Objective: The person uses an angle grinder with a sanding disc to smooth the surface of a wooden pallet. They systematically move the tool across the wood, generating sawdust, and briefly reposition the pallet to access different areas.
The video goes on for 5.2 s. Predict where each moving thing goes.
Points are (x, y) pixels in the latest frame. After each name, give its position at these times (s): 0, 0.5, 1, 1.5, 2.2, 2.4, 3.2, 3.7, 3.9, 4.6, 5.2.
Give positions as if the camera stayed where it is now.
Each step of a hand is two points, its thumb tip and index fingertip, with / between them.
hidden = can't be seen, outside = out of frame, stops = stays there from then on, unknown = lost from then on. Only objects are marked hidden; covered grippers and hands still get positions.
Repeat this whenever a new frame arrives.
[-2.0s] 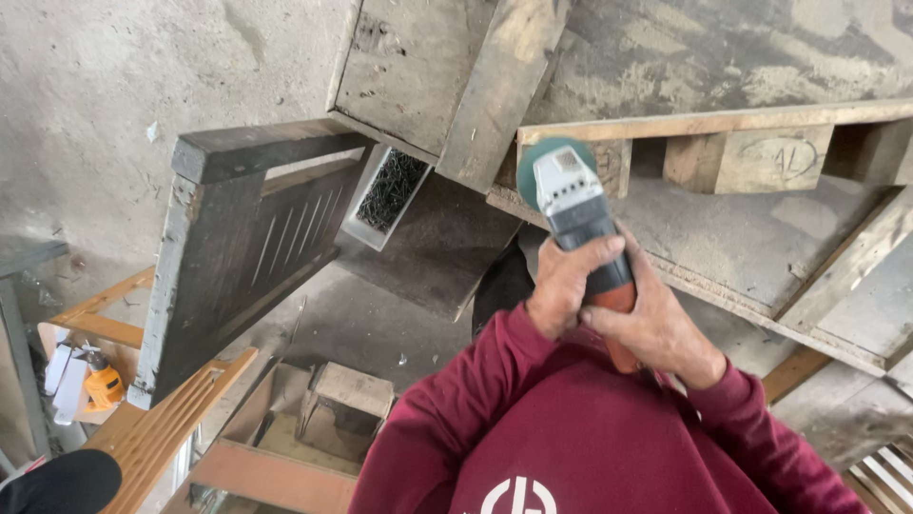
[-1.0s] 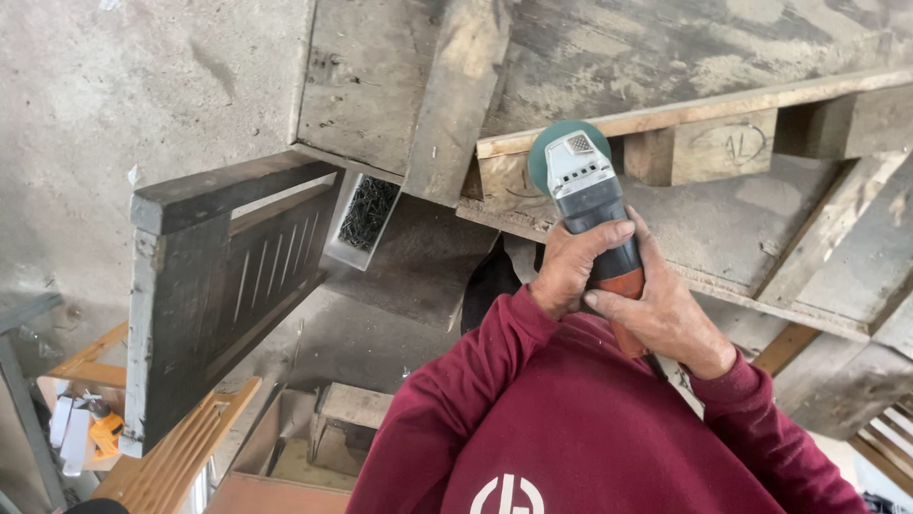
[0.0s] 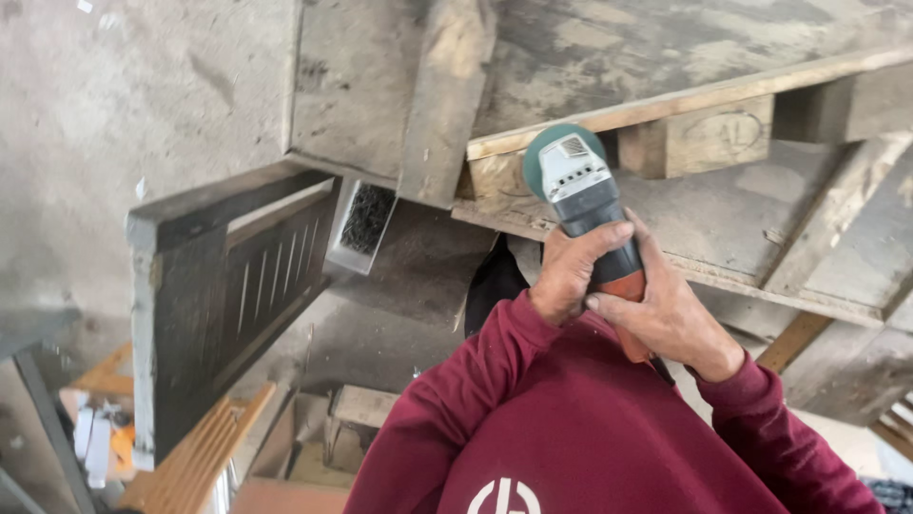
angle grinder with green sanding disc: (593, 220) (591, 219) (600, 224) (600, 208) (559, 227) (560, 227) (570, 233) (534, 225) (552, 226) (596, 236) (594, 249)
left hand: (621, 225)/(621, 215) (621, 234)/(617, 224) (638, 226)/(631, 216) (635, 220)/(631, 209) (591, 228)/(590, 218) (590, 232)/(590, 221) (600, 230)/(598, 217) (559, 231)/(562, 222) (577, 231)/(576, 219) (627, 244)/(623, 232) (625, 258)/(622, 247)
right hand: (593, 297)/(622, 203) (599, 303)/(623, 218) (606, 298)/(624, 229) (604, 288)/(627, 221) (572, 301)/(592, 213) (570, 304)/(588, 220) (577, 305)/(595, 227) (559, 303)/(574, 211) (568, 302)/(586, 207) (603, 311)/(626, 230) (601, 322)/(628, 257)

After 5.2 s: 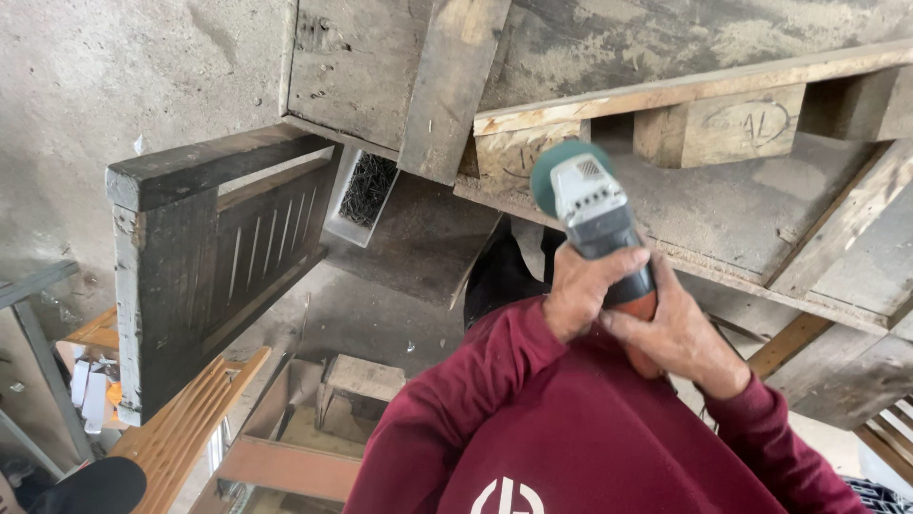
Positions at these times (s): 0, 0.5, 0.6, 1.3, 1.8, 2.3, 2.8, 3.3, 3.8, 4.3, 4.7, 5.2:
angle grinder with green sanding disc: (606, 243) (614, 233) (614, 255) (602, 243) (581, 254) (572, 237) (556, 228) (537, 221) (581, 220) (623, 221) (535, 228) (545, 245)
left hand: (639, 255)/(636, 242) (647, 258)/(644, 247) (649, 261)/(646, 243) (631, 257)/(631, 243) (611, 254)/(612, 241) (602, 248)/(603, 235) (584, 239)/(587, 227) (564, 222)/(567, 209) (611, 229)/(611, 216) (656, 231)/(655, 219) (563, 229)/(564, 218) (575, 247)/(572, 234)
right hand: (606, 319)/(642, 253) (612, 317)/(643, 261) (614, 325)/(645, 255) (604, 326)/(633, 250) (583, 324)/(617, 246) (582, 315)/(612, 242) (567, 307)/(590, 214) (556, 295)/(570, 196) (594, 299)/(622, 203) (621, 298)/(655, 214) (558, 303)/(566, 203) (565, 316)/(578, 226)

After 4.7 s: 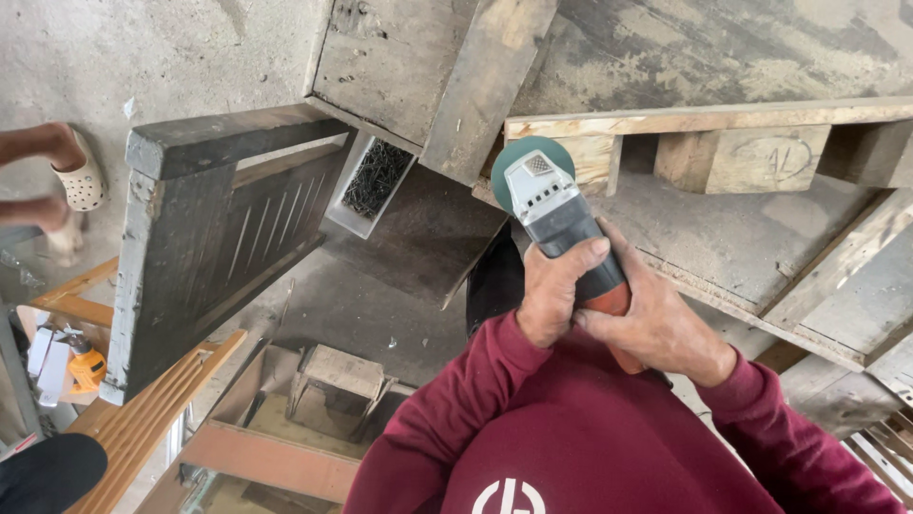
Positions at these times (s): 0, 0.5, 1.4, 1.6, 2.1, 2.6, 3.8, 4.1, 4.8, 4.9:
angle grinder with green sanding disc: (568, 237) (573, 254) (606, 281) (614, 283) (645, 286) (561, 283) (649, 286) (615, 284) (586, 265) (593, 278)
left hand: (598, 241)/(597, 230) (607, 261)/(602, 246) (637, 291)/(632, 270) (647, 294)/(643, 274) (683, 302)/(676, 278) (590, 292)/(584, 270) (682, 303)/(675, 278) (647, 297)/(641, 273) (620, 285)/(617, 267) (624, 288)/(621, 268)
right hand: (586, 315)/(601, 215) (588, 328)/(605, 239) (615, 349)/(638, 264) (618, 350)/(649, 267) (639, 354)/(680, 274) (576, 350)/(595, 261) (644, 350)/(680, 270) (613, 354)/(648, 265) (591, 341)/(627, 269) (590, 345)/(628, 273)

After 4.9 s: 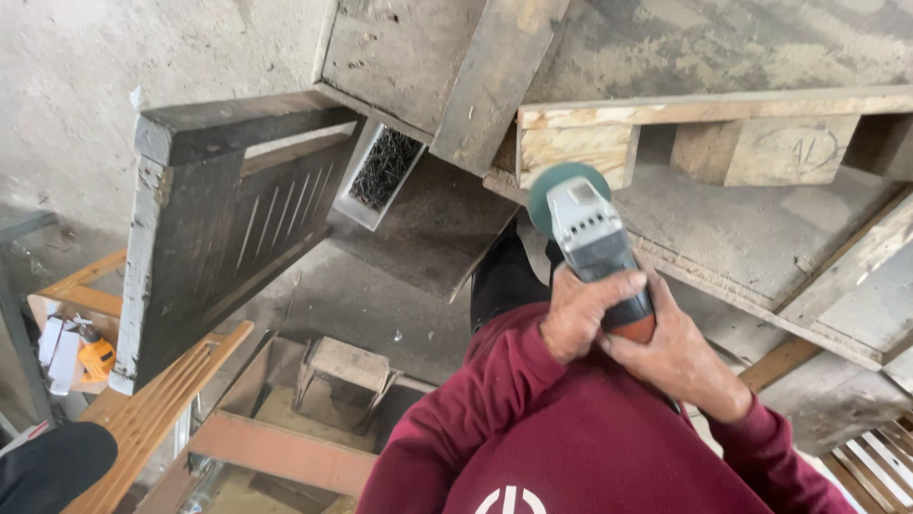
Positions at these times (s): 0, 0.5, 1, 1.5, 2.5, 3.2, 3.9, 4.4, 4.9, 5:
angle grinder with green sanding disc: (603, 266) (584, 260) (574, 225) (582, 230) (640, 231) (648, 264) (577, 271) (642, 276) (696, 267) (688, 264)
left hand: (637, 275)/(634, 254) (614, 259)/(610, 242) (605, 242)/(605, 228) (616, 240)/(614, 225) (680, 249)/(671, 238) (687, 278)/(681, 259) (606, 281)/(601, 259) (677, 290)/(671, 264) (744, 281)/(714, 256) (744, 273)/(715, 252)
right hand: (600, 334)/(639, 261) (594, 328)/(617, 240) (588, 311)/(612, 226) (590, 310)/(616, 217) (640, 315)/(658, 261) (645, 337)/(681, 253) (589, 335)/(609, 246) (640, 338)/(675, 256) (697, 338)/(675, 291) (699, 330)/(678, 285)

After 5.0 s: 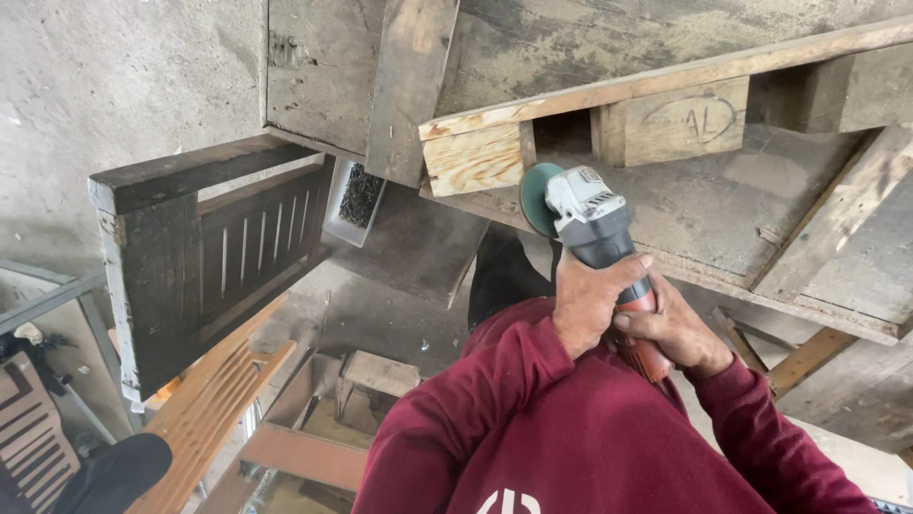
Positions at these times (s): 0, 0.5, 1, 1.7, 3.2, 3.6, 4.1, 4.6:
angle grinder with green sanding disc: (603, 251) (598, 207) (599, 214) (589, 253) (588, 274) (613, 290) (610, 240) (600, 237)
left hand: (648, 255)/(627, 236) (638, 212)/(623, 202) (639, 230)/(612, 211) (632, 258)/(609, 237) (618, 299)/(615, 275) (638, 317)/(645, 274) (628, 260)/(627, 249) (621, 250)/(622, 241)
right hand: (619, 317)/(612, 273) (609, 272)/(604, 226) (612, 290)/(606, 246) (598, 319)/(593, 263) (590, 353)/(633, 262) (607, 371)/(648, 266) (588, 333)/(643, 246) (582, 321)/(634, 235)

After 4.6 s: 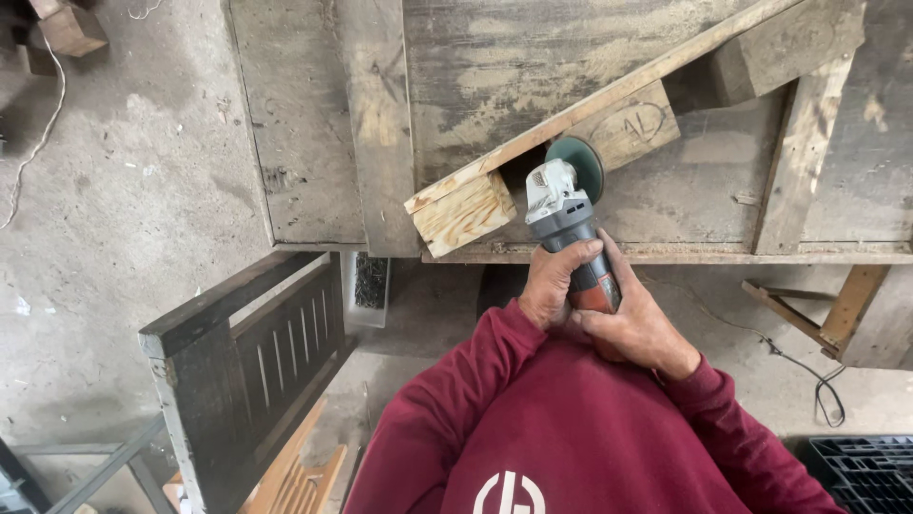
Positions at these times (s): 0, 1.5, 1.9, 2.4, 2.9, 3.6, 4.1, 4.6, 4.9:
angle grinder with green sanding disc: (572, 237) (583, 256) (576, 245) (570, 232) (578, 240) (589, 279) (594, 280) (581, 220) (581, 198)
left hand: (593, 243)/(594, 235) (608, 256)/(604, 245) (601, 244)/(598, 234) (591, 238)/(588, 232) (605, 246)/(601, 242) (616, 282)/(612, 275) (622, 279)/(618, 271) (610, 227)/(609, 221) (619, 198)/(607, 188)
right hand: (580, 316)/(601, 227) (591, 332)/(609, 241) (588, 322)/(604, 231) (585, 319)/(597, 232) (596, 326)/(602, 242) (612, 362)/(612, 277) (615, 362)/(613, 270) (599, 312)/(611, 220) (599, 285)/(607, 207)

